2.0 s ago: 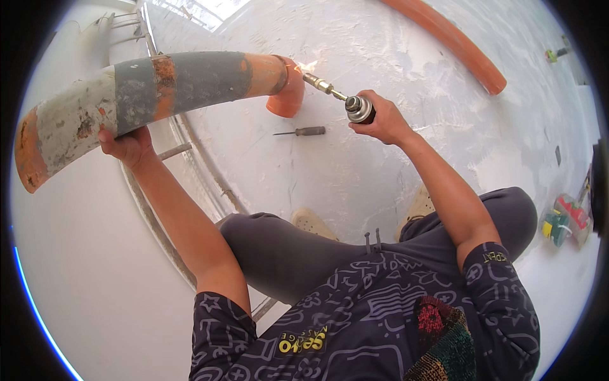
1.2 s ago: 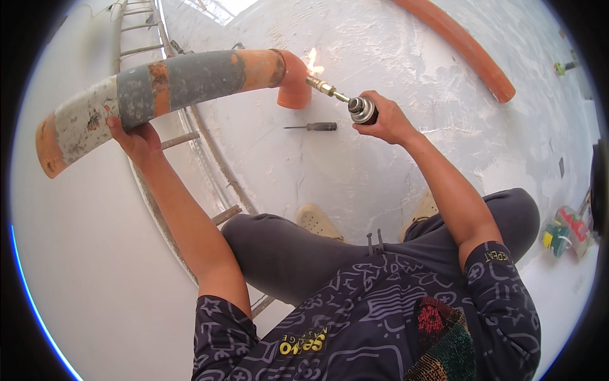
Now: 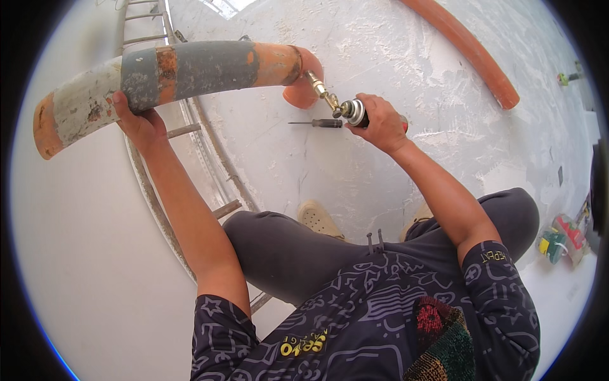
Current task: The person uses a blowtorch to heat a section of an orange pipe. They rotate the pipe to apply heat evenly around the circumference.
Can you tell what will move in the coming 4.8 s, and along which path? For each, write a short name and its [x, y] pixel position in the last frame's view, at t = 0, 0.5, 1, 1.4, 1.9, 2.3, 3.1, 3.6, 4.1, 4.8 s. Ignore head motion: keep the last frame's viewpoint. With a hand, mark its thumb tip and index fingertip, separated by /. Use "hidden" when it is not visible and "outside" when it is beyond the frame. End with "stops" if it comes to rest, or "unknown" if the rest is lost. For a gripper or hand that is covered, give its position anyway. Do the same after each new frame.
blowtorch with gas canister: [353, 111] [356, 103] [358, 98] [361, 98] [360, 107] [357, 110] [382, 89] [385, 88] [378, 91] hidden
right hand: [351, 125]/[358, 96] [354, 117]/[362, 88] [353, 113]/[363, 83] [355, 112]/[366, 83] [357, 122]/[365, 94] [355, 125]/[362, 96] [377, 109]/[382, 82] [380, 108]/[384, 81] [374, 111]/[377, 83] unknown

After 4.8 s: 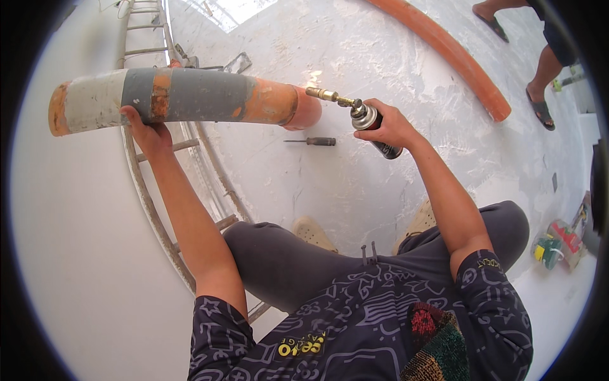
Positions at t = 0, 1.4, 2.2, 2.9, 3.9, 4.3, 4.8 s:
painted orange pipe with elbow: [186, 94] hidden hidden hidden hidden [577, 284] [572, 254]
blowtorch with gas canister: hidden [516, 206] [508, 315] [485, 321] [484, 326] [476, 315] [474, 301]

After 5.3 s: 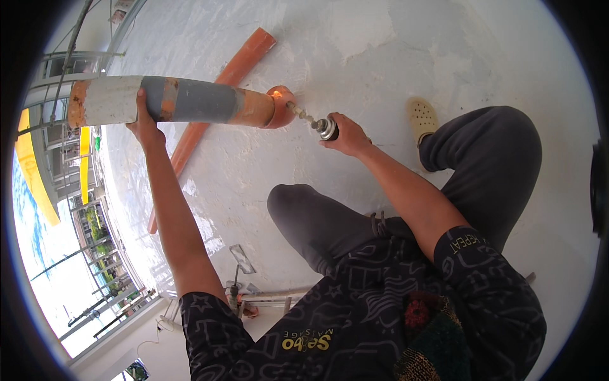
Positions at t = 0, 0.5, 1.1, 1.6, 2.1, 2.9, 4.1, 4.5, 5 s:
painted orange pipe with elbow: [186, 100] [189, 100] [197, 95] [190, 94] [164, 107] [164, 102] [149, 120] [142, 108] [134, 123]
blowtorch with gas canister: [325, 127] [323, 130] [322, 120] [316, 123] [298, 141] [282, 151] [216, 156] [222, 150] [237, 154]
left hand: [144, 89]/[130, 98] [147, 94]/[131, 92] [155, 92]/[143, 86] [151, 86]/[134, 91] [122, 97]/[119, 123] [125, 87]/[119, 128] [122, 111]/[117, 137] [112, 98]/[106, 128] [98, 120]/[101, 143]
right hand: [322, 143]/[330, 120] [320, 147]/[326, 123] [321, 136]/[326, 115] [314, 139]/[320, 118] [296, 158]/[303, 134] [281, 165]/[290, 143] [215, 167]/[220, 151] [220, 164]/[227, 144] [232, 171]/[244, 148]

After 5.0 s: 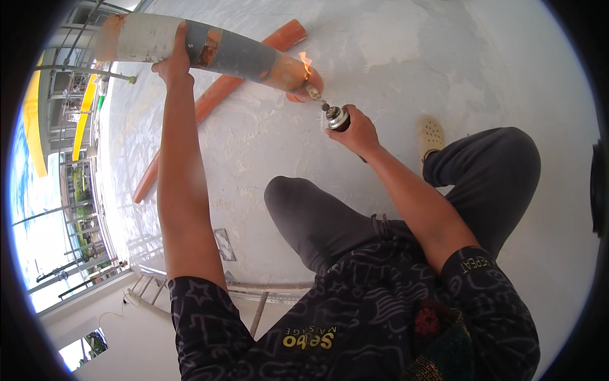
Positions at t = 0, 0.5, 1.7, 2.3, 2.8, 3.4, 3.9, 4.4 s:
painted orange pipe with elbow: [222, 50] [192, 78] [182, 186] [187, 164] hidden outside outside outside
blowtorch with gas canister: [337, 117] [315, 119] [278, 208] [304, 214] outside [415, 1] [383, 60] [411, 64]
left hand: [186, 25]/[159, 62] [154, 67]/[148, 71] [143, 184]/[132, 174] [137, 158]/[125, 155] unknown
right hand: [328, 132]/[344, 114] [304, 135]/[323, 115] [271, 223]/[284, 202] [294, 228]/[310, 207] outside [404, 1]/[416, 2] [368, 66]/[390, 59] [399, 71]/[419, 62]

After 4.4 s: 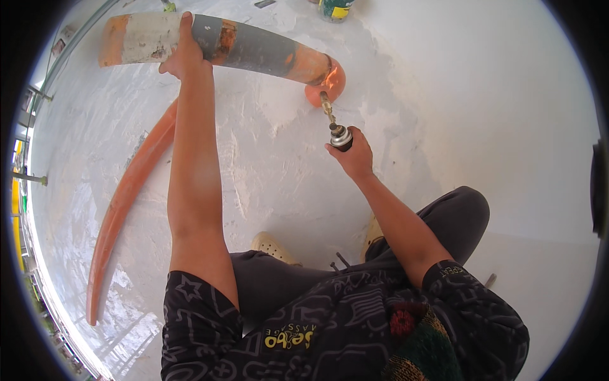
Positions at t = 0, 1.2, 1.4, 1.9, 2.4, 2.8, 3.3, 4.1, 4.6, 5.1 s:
painted orange pipe with elbow: [237, 44] [179, 130] [174, 135] [155, 142] [170, 155] [180, 147] [180, 115] [176, 106] [181, 108] [227, 41]
blowtorch with gas canister: [340, 137] [245, 169] [239, 170] [208, 167] [225, 181] [244, 178] [257, 158] [259, 150] [260, 152] [323, 108]
left hand: [194, 14]/[171, 58] [144, 119]/[141, 136] [140, 123]/[138, 135] [129, 131]/[129, 142] [141, 143]/[141, 156] [151, 134]/[148, 151] [148, 108]/[146, 127] [142, 98]/[141, 116] [147, 101]/[144, 110] [187, 19]/[172, 46]
right hand: [328, 147]/[347, 132] [239, 177]/[250, 165] [234, 176]/[243, 166] [205, 173]/[210, 162] [222, 186]/[228, 177] [239, 183]/[248, 174] [248, 164]/[261, 154] [248, 157]/[264, 146] [251, 160]/[265, 147] [312, 117]/[327, 104]

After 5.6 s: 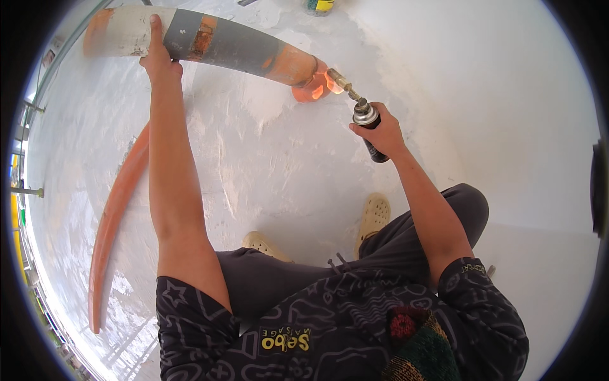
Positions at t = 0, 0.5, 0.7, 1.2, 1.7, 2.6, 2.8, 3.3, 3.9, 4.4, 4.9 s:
painted orange pipe with elbow: [217, 42] [308, 115] [465, 4] [503, 17] [496, 22] [464, 34] [413, 0] [404, 14] [404, 35] [399, 49] [397, 54]
blowtorch with gas canister: [365, 114] [419, 165] [496, 105] [508, 115] [506, 122] [462, 89] [428, 81] [416, 78] [407, 90] [404, 101] [397, 102]
left hand: [161, 20]/[151, 45] [248, 93]/[212, 66] unknown
right hand: [352, 126]/[366, 108] [410, 178]/[418, 158] [496, 114]/[494, 100] [509, 123]/[507, 108] [509, 134]/[502, 118] [464, 95]/[460, 85] [429, 89]/[426, 76] [419, 85]/[414, 73] [408, 96]/[405, 84] [405, 108]/[403, 96] [398, 109]/[396, 97]

